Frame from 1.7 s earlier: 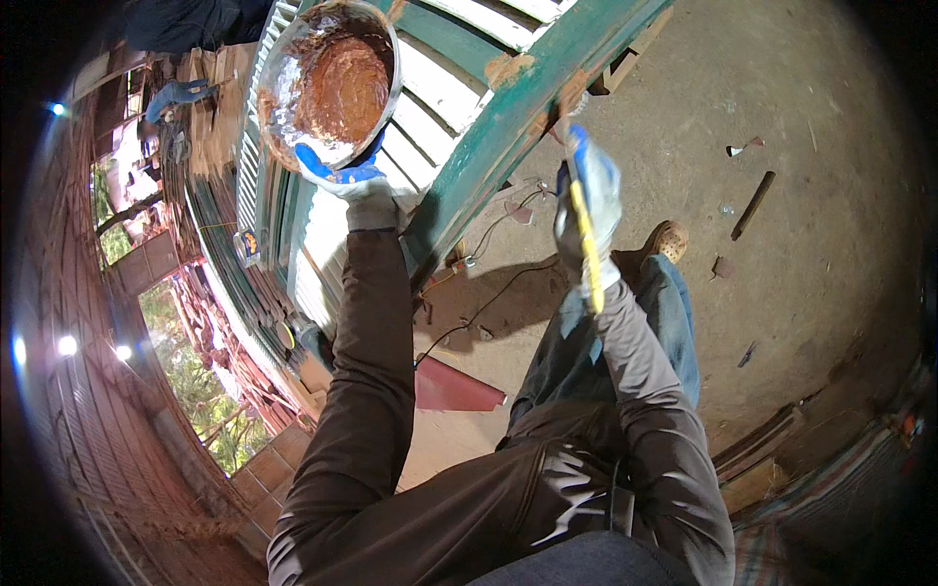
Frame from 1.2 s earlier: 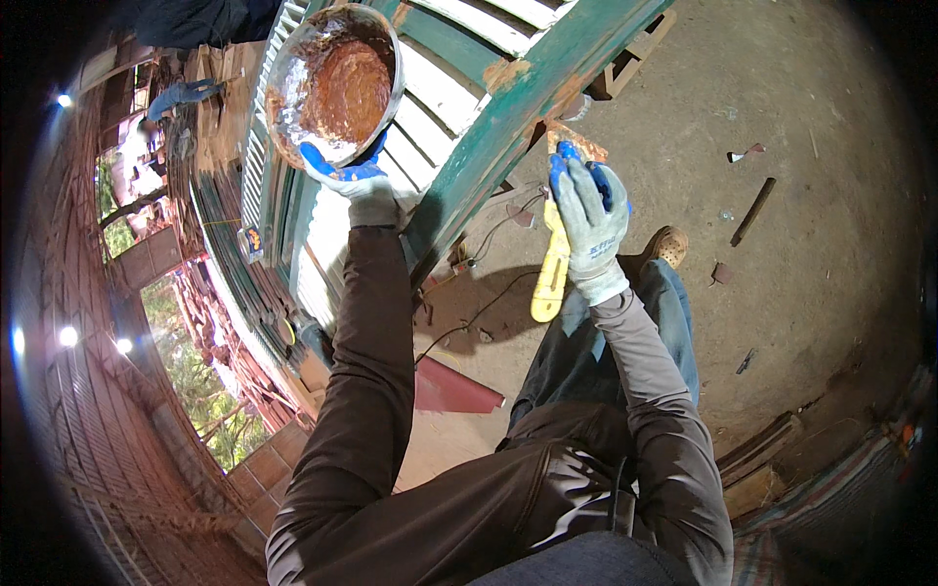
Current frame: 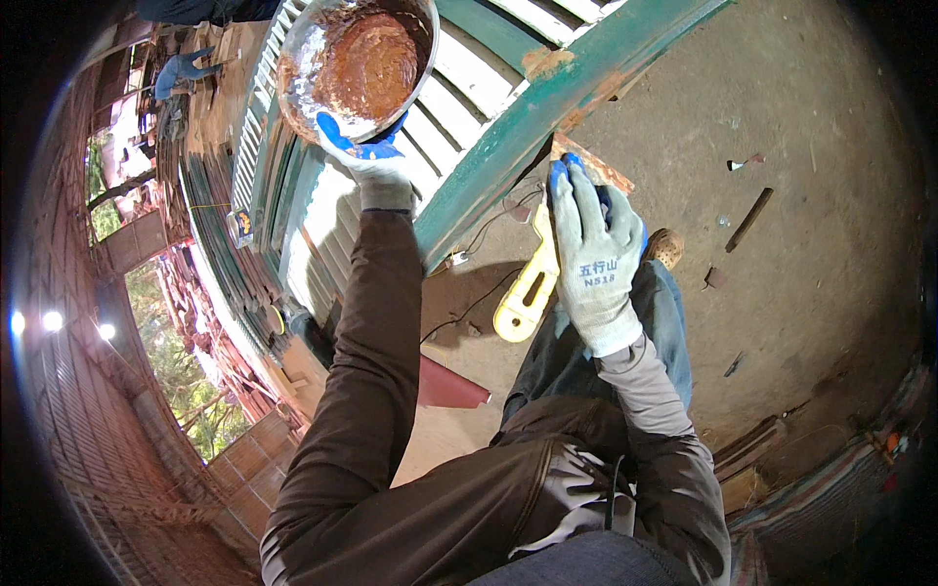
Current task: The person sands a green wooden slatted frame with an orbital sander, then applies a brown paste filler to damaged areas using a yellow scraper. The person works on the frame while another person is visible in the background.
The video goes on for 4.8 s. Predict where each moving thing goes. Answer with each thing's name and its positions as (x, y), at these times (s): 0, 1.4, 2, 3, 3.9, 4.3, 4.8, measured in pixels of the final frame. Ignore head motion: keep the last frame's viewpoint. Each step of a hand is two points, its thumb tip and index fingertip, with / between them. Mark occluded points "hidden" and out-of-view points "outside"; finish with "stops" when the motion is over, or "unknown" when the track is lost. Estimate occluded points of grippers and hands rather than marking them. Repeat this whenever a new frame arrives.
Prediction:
plastic tub of brown filler paste: (358, 67) (356, 63) (347, 67) (351, 66) (656, 28) (746, 13) outside
yellow-handled scraper: (547, 234) (573, 244) (670, 202) (592, 162) (682, 196) (720, 109) hidden
left hand: (318, 118)/(325, 91) (314, 126)/(321, 98) (309, 127)/(318, 104) (316, 126)/(322, 100) (559, 83)/outside (665, 47)/outside outside
right hand: (563, 225)/(562, 173) (572, 231)/(582, 181) (650, 177)/(664, 144) (613, 156)/(621, 94) (692, 168)/(680, 70) (715, 108)/(736, 33) unknown

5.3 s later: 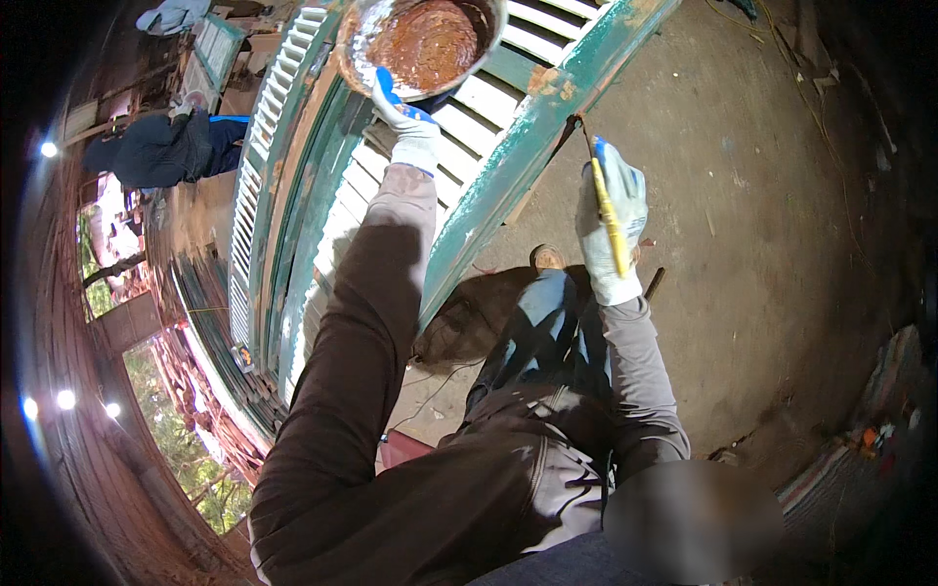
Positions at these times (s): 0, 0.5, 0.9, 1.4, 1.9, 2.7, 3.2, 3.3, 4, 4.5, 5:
plastic tub of brown filler paste: (422, 37) (429, 40) (429, 38) (427, 35) (417, 31) (416, 28) (408, 29) (408, 28) (403, 26) (385, 29) (403, 25)
yellow-handled scraper: (602, 193) (577, 208) (559, 215) (560, 185) (550, 175) (563, 145) (612, 179) (605, 177) (593, 203) (559, 235) (597, 208)
left hand: (370, 73)/(377, 54) (384, 87)/(381, 67) (387, 82)/(383, 63) (384, 82)/(384, 64) (378, 82)/(381, 64) (398, 92)/(375, 70) (399, 93)/(361, 73) (381, 86)/(358, 65) (390, 89)/(358, 67) (324, 70)/(338, 59) (365, 70)/(363, 47)
right hand: (590, 173)/(593, 144) (586, 201)/(599, 152) (571, 207)/(572, 158) (581, 174)/(581, 131) (575, 167)/(576, 124) (590, 135)/(599, 104) (595, 150)/(613, 126) (586, 147)/(605, 123) (578, 177)/(586, 150) (545, 212)/(555, 185) (583, 177)/(594, 150)

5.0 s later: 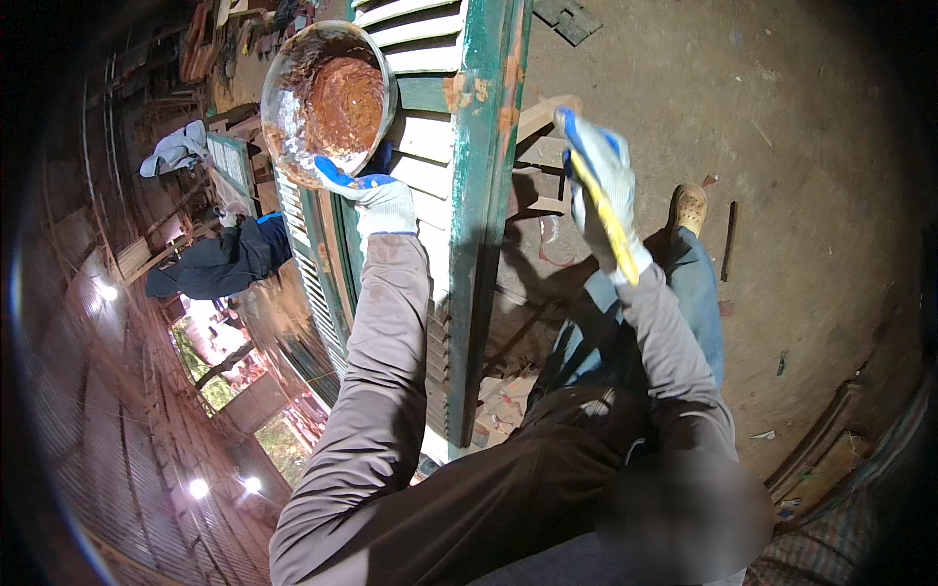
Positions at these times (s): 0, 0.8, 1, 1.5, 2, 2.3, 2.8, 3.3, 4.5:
plastic tub of brown filler paste: (328, 104) (325, 107) (327, 106) (326, 106) (326, 104) (321, 109) (328, 102) (341, 103) (381, 61)
yellow-handled scraper: (594, 190) (582, 183) (548, 182) (606, 164) (551, 129) (597, 154) (558, 202) (580, 222) (528, 47)
left hand: (315, 164)/(312, 138) (316, 167)/(304, 146) (317, 168)/(303, 148) (313, 170)/(299, 149) (338, 173)/(307, 156) (320, 172)/(301, 152) (312, 154)/(308, 128) (356, 156)/(336, 143) (402, 123)/(386, 115)
right hand: (566, 163)/(557, 129) (540, 155)/(550, 118) (519, 189)/(535, 150) (563, 164)/(550, 154) (537, 124)/(523, 118) (567, 148)/(567, 136) (537, 181)/(534, 155) (554, 198)/(546, 169) (498, 81)/(498, 65)

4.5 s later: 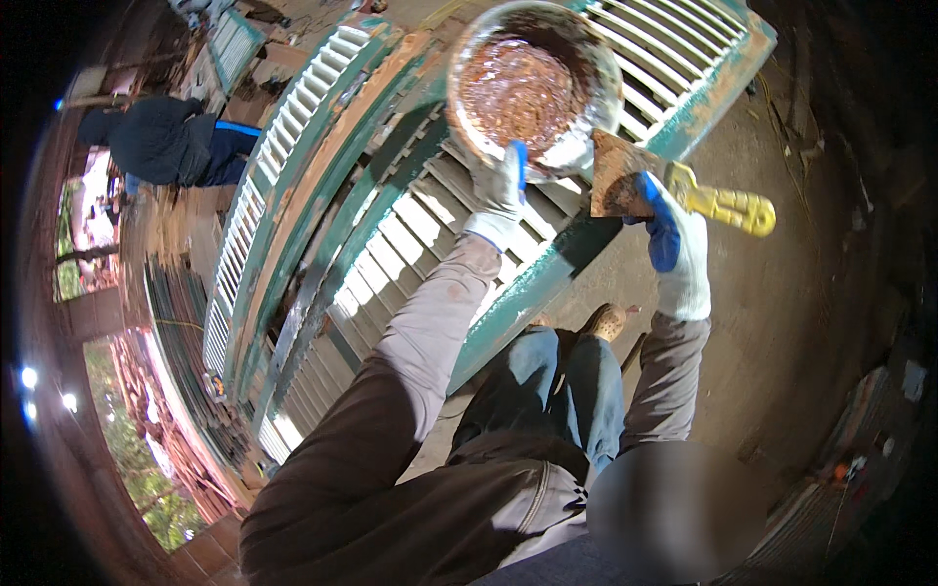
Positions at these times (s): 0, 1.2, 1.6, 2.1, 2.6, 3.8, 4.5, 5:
plastic tub of brown filler paste: (533, 88) (477, 71) (474, 69) (467, 69) (480, 72) (464, 80) (480, 85) (497, 91)
yellow-handled scraper: (677, 190) (622, 291) (631, 284) (633, 275) (639, 267) (684, 286) (654, 266) (599, 216)
left hand: (511, 149)/(489, 127) (444, 148)/(418, 106) (437, 153)/(415, 105) (427, 155)/(413, 102) (448, 160)/(420, 104) (447, 128)/(413, 87) (465, 155)/(436, 119) (482, 161)/(451, 132)
right hand: (646, 194)/(642, 180) (605, 268)/(624, 247) (618, 259)/(636, 236) (619, 251)/(633, 230) (623, 245)/(642, 221) (671, 260)/(672, 238) (618, 249)/(635, 228) (596, 225)/(621, 216)

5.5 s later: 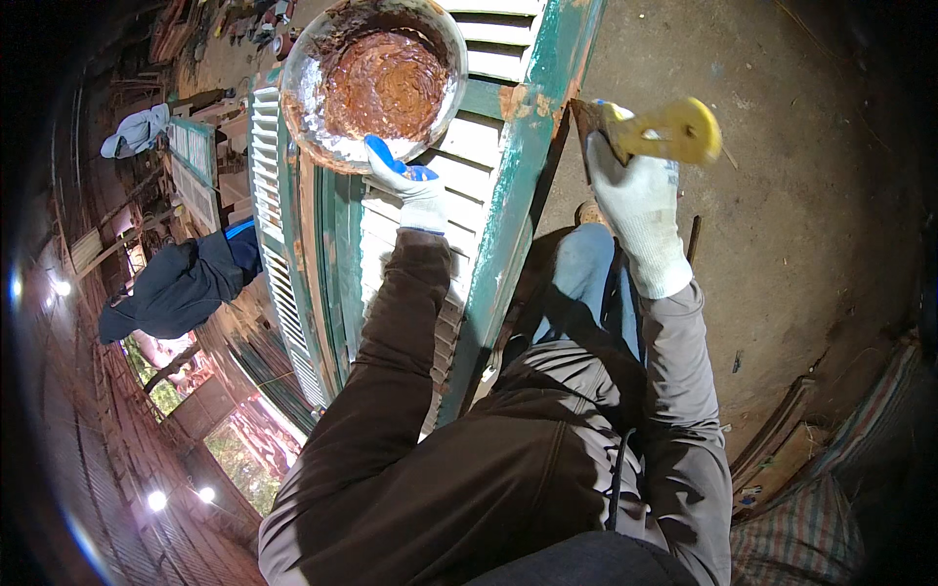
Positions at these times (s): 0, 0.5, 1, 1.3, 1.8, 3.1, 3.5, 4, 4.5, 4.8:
plastic tub of brown filler paste: (375, 85) (379, 88) (370, 85) (372, 87) (364, 84) (359, 82) (354, 81) (341, 90) (351, 87) (437, 101)
yellow-handled scraper: (638, 132) (558, 198) (622, 128) (544, 208) (609, 135) (607, 137) (628, 147) (632, 214) (606, 195) (643, 151)
left hand: (407, 149)/(360, 143) (410, 148)/(359, 142) (404, 150)/(356, 143) (399, 147)/(350, 145) (401, 155)/(347, 150) (392, 178)/(334, 172) (381, 173)/(322, 168) (373, 158)/(313, 150) (389, 180)/(329, 171) (425, 194)/(387, 165)
right hand: (592, 146)/(602, 123) (560, 197)/(563, 158) (576, 136)/(595, 104) (542, 204)/(557, 151) (578, 142)/(588, 100) (573, 155)/(586, 109) (586, 162)/(595, 117) (587, 206)/(593, 175) (567, 182)/(564, 147) (581, 163)/(581, 120)

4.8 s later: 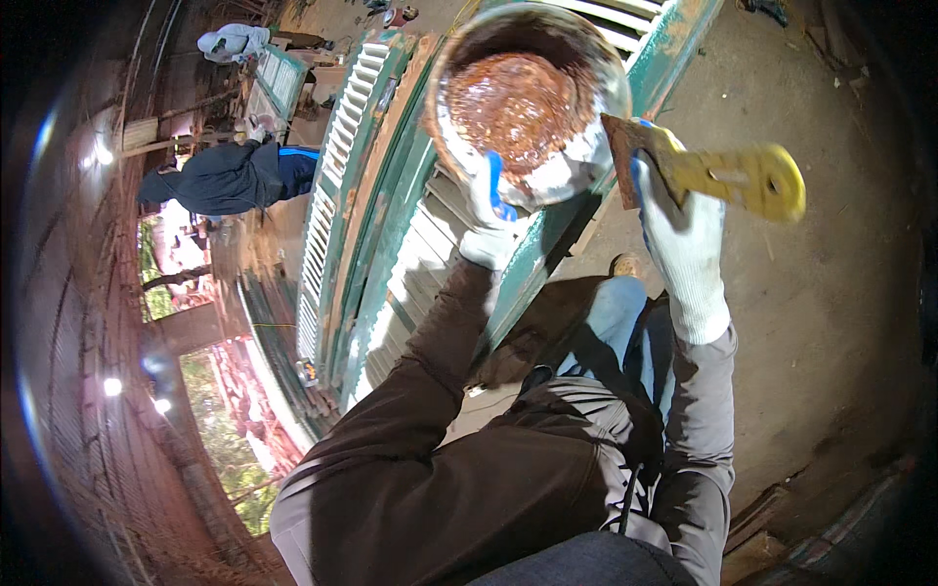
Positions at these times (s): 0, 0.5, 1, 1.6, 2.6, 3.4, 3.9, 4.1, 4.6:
plastic tub of brown filler paste: (528, 103) (562, 134) (605, 142) (507, 32) hidden hidden hidden hidden (499, 34)
yellow-handled scraper: (692, 170) (646, 153) (671, 180) (693, 192) (626, 210) (608, 182) (683, 169) (661, 158) (675, 181)
left hand: (493, 177)/(466, 144) (528, 199)/(460, 130) (567, 197)/(507, 114) (465, 66)/(466, 45) unknown
right hand: (640, 165)/(648, 134) (596, 169)/(605, 158) (620, 182)/(628, 173) (656, 178)/(673, 154) (614, 197)/(628, 160) (600, 184)/(631, 141) (644, 156)/(663, 138) (638, 159)/(657, 128) (626, 165)/(646, 147)

